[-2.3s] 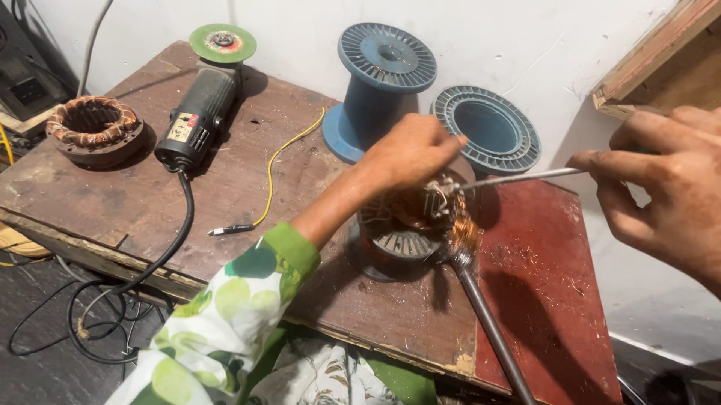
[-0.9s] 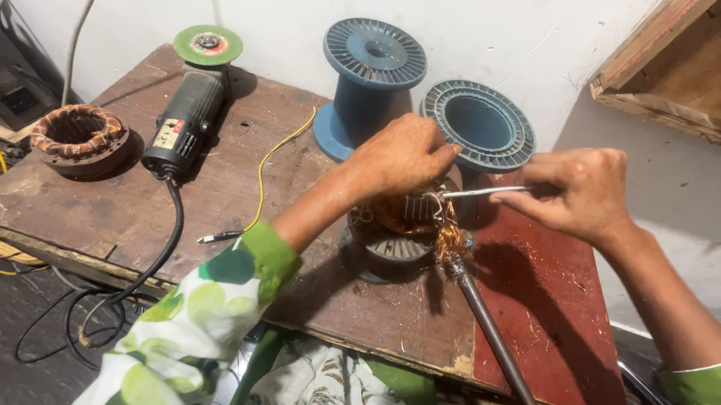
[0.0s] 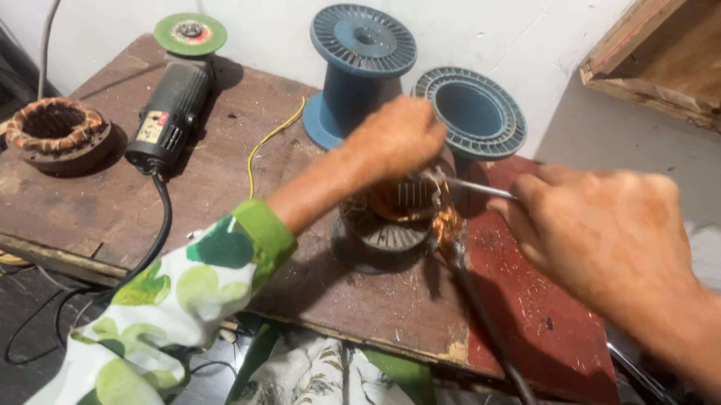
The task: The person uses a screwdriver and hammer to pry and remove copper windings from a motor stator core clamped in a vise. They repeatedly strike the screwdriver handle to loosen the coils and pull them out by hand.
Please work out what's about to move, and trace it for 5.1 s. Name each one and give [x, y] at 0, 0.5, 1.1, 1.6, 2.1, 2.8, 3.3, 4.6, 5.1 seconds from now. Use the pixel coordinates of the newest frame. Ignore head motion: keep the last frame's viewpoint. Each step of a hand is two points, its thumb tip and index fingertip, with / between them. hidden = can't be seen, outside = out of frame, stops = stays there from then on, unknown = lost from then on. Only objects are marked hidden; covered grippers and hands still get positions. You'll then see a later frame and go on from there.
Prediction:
green-handled screwdriver: [501, 194] [462, 249] [471, 266] [426, 249] [438, 240] [486, 276] [454, 266] [425, 270] [456, 265]
stator core with cut copper windings: [408, 194] [409, 188] [407, 184] [406, 176] [409, 190] [399, 194] [398, 192] [399, 208] [398, 202]
left hand: [440, 128]/[427, 154] [434, 116]/[415, 138] [427, 115]/[408, 136] [418, 99]/[402, 129] [391, 114]/[404, 152] [424, 157]/[407, 139] [430, 151]/[410, 130] [433, 160]/[419, 153] [431, 153]/[416, 153]
right hand: [502, 217]/[545, 205] [453, 280]/[449, 222] [470, 301]/[479, 242] [414, 274]/[431, 240] [433, 266]/[447, 231] [492, 296]/[492, 262] [477, 297]/[468, 273] [431, 291]/[432, 282] [461, 275]/[487, 257]

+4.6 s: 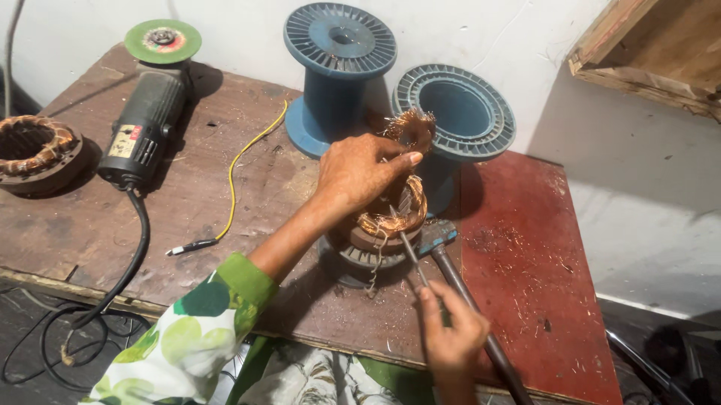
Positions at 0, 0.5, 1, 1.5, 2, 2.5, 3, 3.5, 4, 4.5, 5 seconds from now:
green-handled screwdriver: [419, 272] [447, 269] [528, 283] [486, 131] [544, 216] [486, 266] [487, 310] [487, 285] [463, 265] [468, 242] [463, 209]
stator core with cut copper windings: [389, 210] [388, 203] [396, 202] [390, 206] [391, 200] [385, 203] [366, 177] [391, 207] [394, 209] [385, 211] [387, 204]
left hand: [420, 160]/[406, 152] [419, 153]/[404, 152] [428, 227]/[401, 158] [414, 253]/[409, 192] [415, 248]/[399, 175] [411, 246]/[399, 195] [340, 165]/[345, 146] [326, 157]/[391, 166] [331, 164]/[396, 172] [362, 176]/[367, 148] [363, 178]/[353, 157]
right hand: [426, 293]/[427, 284] [452, 279]/[478, 259] [534, 249]/[488, 288] [437, 111]/[487, 168] [665, 197]/[636, 260] [615, 297]/[553, 321] [590, 321]/[538, 339] [473, 264]/[467, 231] [430, 242]/[432, 218] [431, 220]/[432, 196] [426, 194]/[419, 176]

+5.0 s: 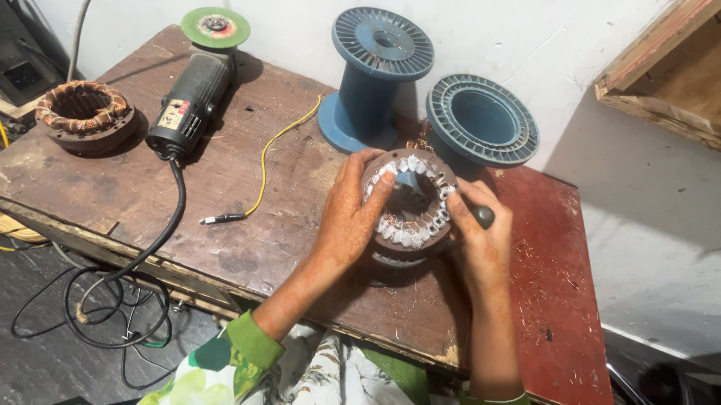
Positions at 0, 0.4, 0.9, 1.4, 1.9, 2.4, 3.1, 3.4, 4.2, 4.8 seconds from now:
green-handled screwdriver: [480, 215] [467, 208] [478, 229] [483, 239] [455, 268] [593, 269] [534, 184] [493, 230] [472, 239] [535, 186]
stator core with cut copper windings: [408, 202] [403, 192] [409, 192] [422, 186] [413, 203] [421, 221] [414, 214] [411, 208] [402, 206] [408, 203]
left hand: [390, 174]/[381, 155] [376, 161]/[370, 158] [381, 146]/[377, 153] [423, 135]/[415, 140] [433, 186]/[450, 175] [436, 267]/[450, 216] [398, 274]/[431, 203] [404, 260]/[398, 219] [387, 256]/[397, 190] [422, 241]/[414, 207]
right hand: [447, 196]/[441, 180] [439, 193]/[441, 176] [446, 210]/[450, 185] [455, 224]/[465, 197] [423, 258]/[423, 258] outside/[683, 273] [686, 135]/[613, 137] [456, 241]/[461, 185] [432, 251]/[435, 199] [676, 124]/[611, 145]

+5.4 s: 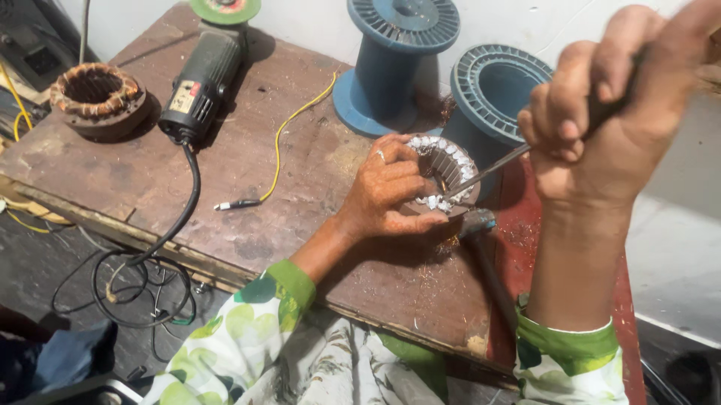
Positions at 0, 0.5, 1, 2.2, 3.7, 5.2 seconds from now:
green-handled screwdriver: [527, 147] [536, 70] [541, 79] [519, 76] [486, 143] [500, 139]
stator core with cut copper windings: [435, 180] [435, 184] [424, 169] [423, 168] [431, 167] [431, 167]
hammer with blue-flecked head: [490, 270] [490, 270] [490, 270] [490, 270] outside outside
left hand: [441, 221]/[427, 194] [440, 225]/[421, 204] [465, 185]/[459, 170] [465, 164]/[469, 142] [468, 180]/[477, 166] [459, 182]/[473, 161]
right hand: [714, 38]/[610, 116] [540, 15]/[505, 90] [558, 27]/[508, 98] [532, 10]/[491, 70] outside [717, 101]/outside

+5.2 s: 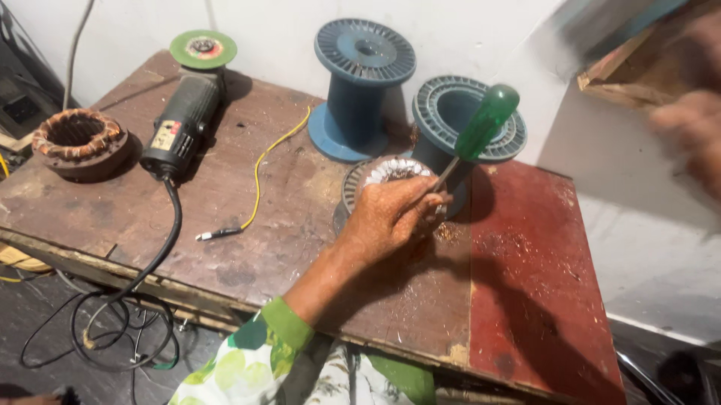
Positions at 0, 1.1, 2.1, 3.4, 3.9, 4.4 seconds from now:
green-handled screwdriver: [460, 158] [449, 159] [430, 159] [484, 257] [618, 286] [602, 245]
stator core with cut copper windings: [399, 186] [399, 186] [399, 186] [443, 258] [525, 275] [522, 271]
hammer with blue-flecked head: [642, 45] outside [532, 237] [617, 361] stops
small grey ribbed spool: [354, 197] [354, 197] [354, 197] [440, 220] [504, 262] [505, 273]
left hand: [427, 199]/[438, 178] [431, 198]/[438, 187] [416, 199]/[419, 186] [438, 246]/[436, 216] [513, 253]/[528, 225] [520, 247]/[522, 220]
right hand: [627, 114]/[623, 41] [665, 69]/[664, 3] [517, 257]/[537, 219] [445, 298]/[486, 262] [525, 312]/[560, 289] [531, 302]/[559, 286]

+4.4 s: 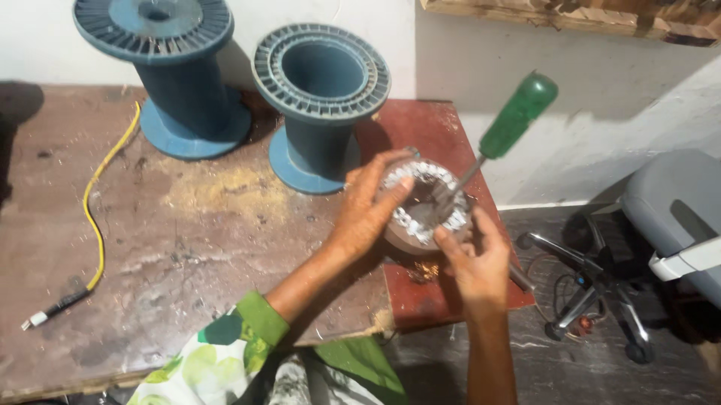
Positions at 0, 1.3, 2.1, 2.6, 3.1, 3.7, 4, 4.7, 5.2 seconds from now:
green-handled screwdriver: [482, 158] [496, 166] [496, 156] [492, 162] [492, 156] [496, 174] [502, 169] [485, 169] [472, 168]
stator core with cut copper windings: [421, 207] [435, 208] [440, 212] [444, 205] stops
hammer with blue-flecked head: [507, 268] [507, 268] [513, 275] [541, 209] [599, 178] [705, 63] outside outside outside
small grey ribbed spool: [400, 219] [399, 184] stops
left hand: [411, 186]/[408, 157] [396, 210]/[406, 160] [451, 207]/[471, 174] [471, 192]/[490, 186] [470, 189]/[483, 189] [474, 201]/[476, 206] [475, 196]/[477, 200] [471, 194]/[471, 202] [461, 195]/[453, 203]
right hand: [440, 231]/[461, 205] [451, 236]/[462, 211] [445, 215]/[457, 213] [529, 240]/[542, 230] [571, 229]/[570, 199] outside outside outside [672, 234]/outside

